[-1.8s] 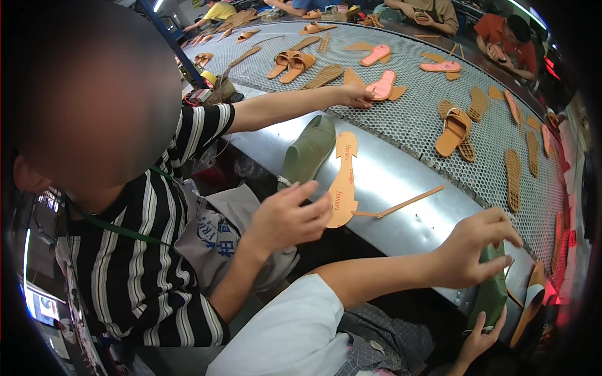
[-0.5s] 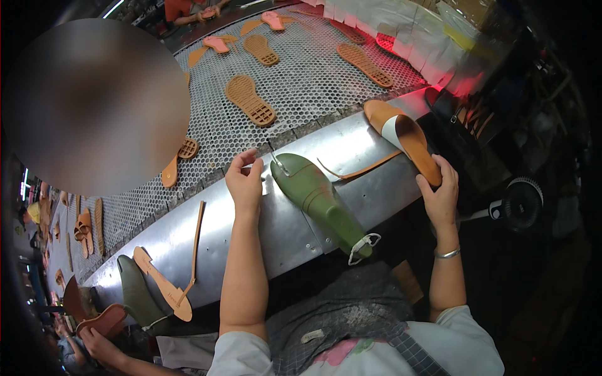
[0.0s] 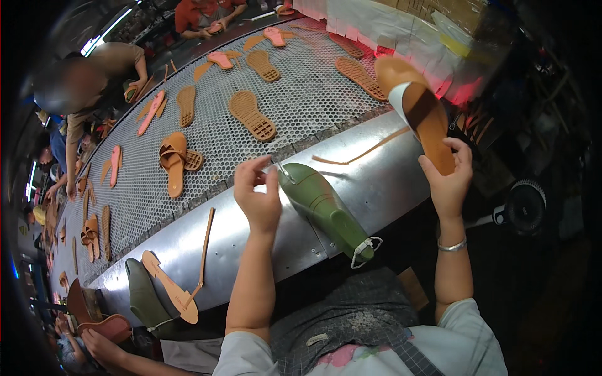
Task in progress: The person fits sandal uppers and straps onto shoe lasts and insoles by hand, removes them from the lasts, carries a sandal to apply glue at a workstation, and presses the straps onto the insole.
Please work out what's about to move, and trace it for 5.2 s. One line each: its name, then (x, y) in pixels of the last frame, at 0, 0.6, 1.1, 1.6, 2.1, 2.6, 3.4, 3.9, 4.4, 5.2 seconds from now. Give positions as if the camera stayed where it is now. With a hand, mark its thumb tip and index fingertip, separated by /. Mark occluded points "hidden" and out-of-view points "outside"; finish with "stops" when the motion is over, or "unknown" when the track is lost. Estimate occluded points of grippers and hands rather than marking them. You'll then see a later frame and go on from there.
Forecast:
tan and white sandal with strap: (419, 113) (259, 276) (268, 275) (281, 263) (291, 260) (297, 273) (330, 262) (319, 258) (288, 272) (277, 222)
left hand: (273, 169)/(269, 159) (229, 336)/(237, 321) (273, 323)/(278, 320) (301, 297)/(297, 303) (305, 288)/(304, 297) (322, 304)/(321, 286) (333, 298)/(332, 298) (287, 281)/(307, 307) (333, 284)/(336, 287) (345, 253)/(343, 246)
right hand: (426, 160)/(445, 143) (324, 280)/(322, 232) (318, 282)/(316, 243) (325, 287)/(322, 273) (330, 287)/(327, 279) (340, 302)/(331, 292) (358, 290)/(347, 284) (354, 294)/(346, 285) (370, 276)/(365, 269) (378, 271)/(370, 244)

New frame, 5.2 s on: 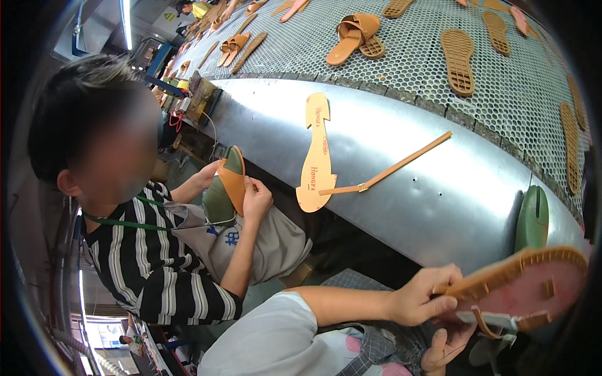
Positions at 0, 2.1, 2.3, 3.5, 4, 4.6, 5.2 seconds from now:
tan and white sandal with strap: (513, 290) (472, 174) (476, 175) hidden hidden hidden hidden
left hand: (454, 307)/(456, 293) (454, 216)/(453, 208) (451, 215)/(451, 204) (539, 303)/(557, 271) unknown

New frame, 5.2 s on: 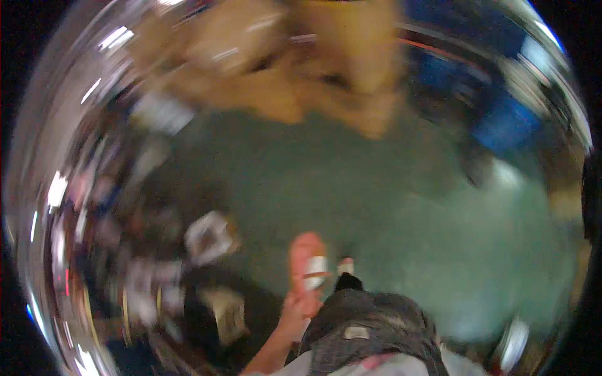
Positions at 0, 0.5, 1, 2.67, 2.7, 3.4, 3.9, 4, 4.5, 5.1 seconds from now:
tan and white sandal with strap: (308, 271) (456, 231) (537, 261) hidden hidden hidden hidden hidden hidden hidden
left hand: (307, 295)/(314, 296) (433, 260)/(438, 239) (531, 267)/(533, 260) unknown
right hand: (400, 311)/(399, 309) (368, 361)/(368, 357) (472, 358)/(470, 357) unknown

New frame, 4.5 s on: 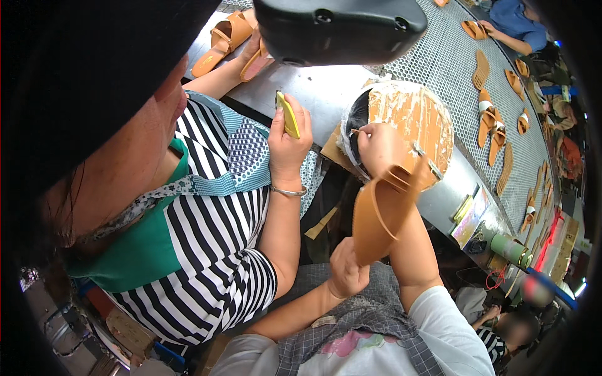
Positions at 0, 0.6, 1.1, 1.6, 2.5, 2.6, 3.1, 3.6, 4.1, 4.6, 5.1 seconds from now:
tan and white sandal with strap: (388, 214) (421, 262) outside outside outside outside outside outside outside outside outside
left hand: (369, 255)/(371, 244) (384, 316)/(392, 289) outside/(359, 369) outside outside outside outside outside outside outside outside
right hand: (362, 135)/(360, 137) (460, 189)/(452, 185) (415, 357)/(410, 352) outside outside outside outside outside outside outside outside

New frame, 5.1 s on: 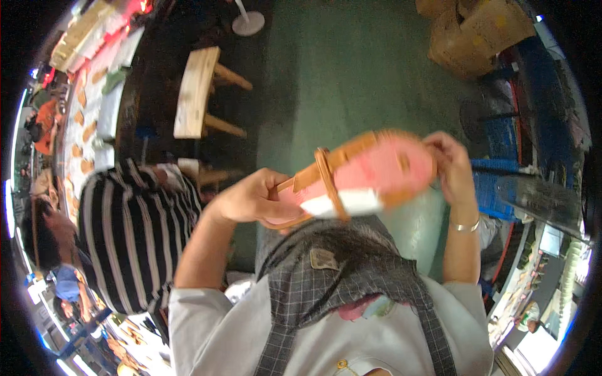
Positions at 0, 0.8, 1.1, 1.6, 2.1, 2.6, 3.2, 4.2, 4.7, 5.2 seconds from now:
tan and white sandal with strap: (350, 180) outside outside outside outside outside outside (110, 3) stops
left hand: (298, 214)/(302, 209) outside outside outside outside outside outside outside outside/(117, 1) (119, 1)/(119, 3)
right hand: (425, 154)/(423, 148) outside outside outside outside outside outside outside stops

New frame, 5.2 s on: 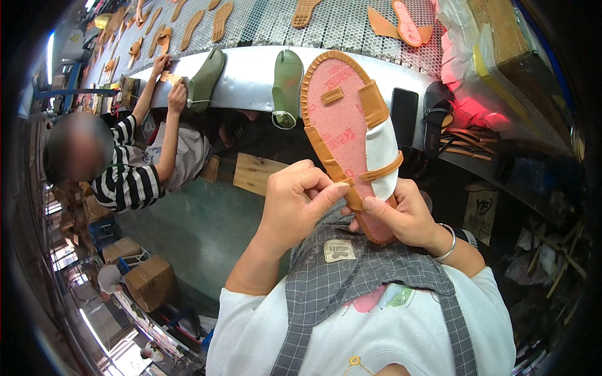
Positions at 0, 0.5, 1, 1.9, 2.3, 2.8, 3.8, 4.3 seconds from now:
tan and white sandal with strap: (352, 148) (346, 153) (351, 158) (362, 167) (376, 171) (399, 168) (297, 35) (308, 35)
left hand: (345, 188)/(330, 191) (340, 198)/(328, 192) (351, 202)/(349, 177) (355, 194)/(343, 171) (367, 195)/(353, 169) (340, 169)/(314, 147) (242, 65)/(247, 58) (270, 67)/(267, 50)
right hand: (368, 201)/(349, 192) (364, 211)/(347, 201) (370, 217)/(349, 207) (376, 213)/(356, 203) (390, 216)/(371, 207) (411, 205)/(392, 195) (291, 47)/(283, 51) (292, 53)/(292, 54)

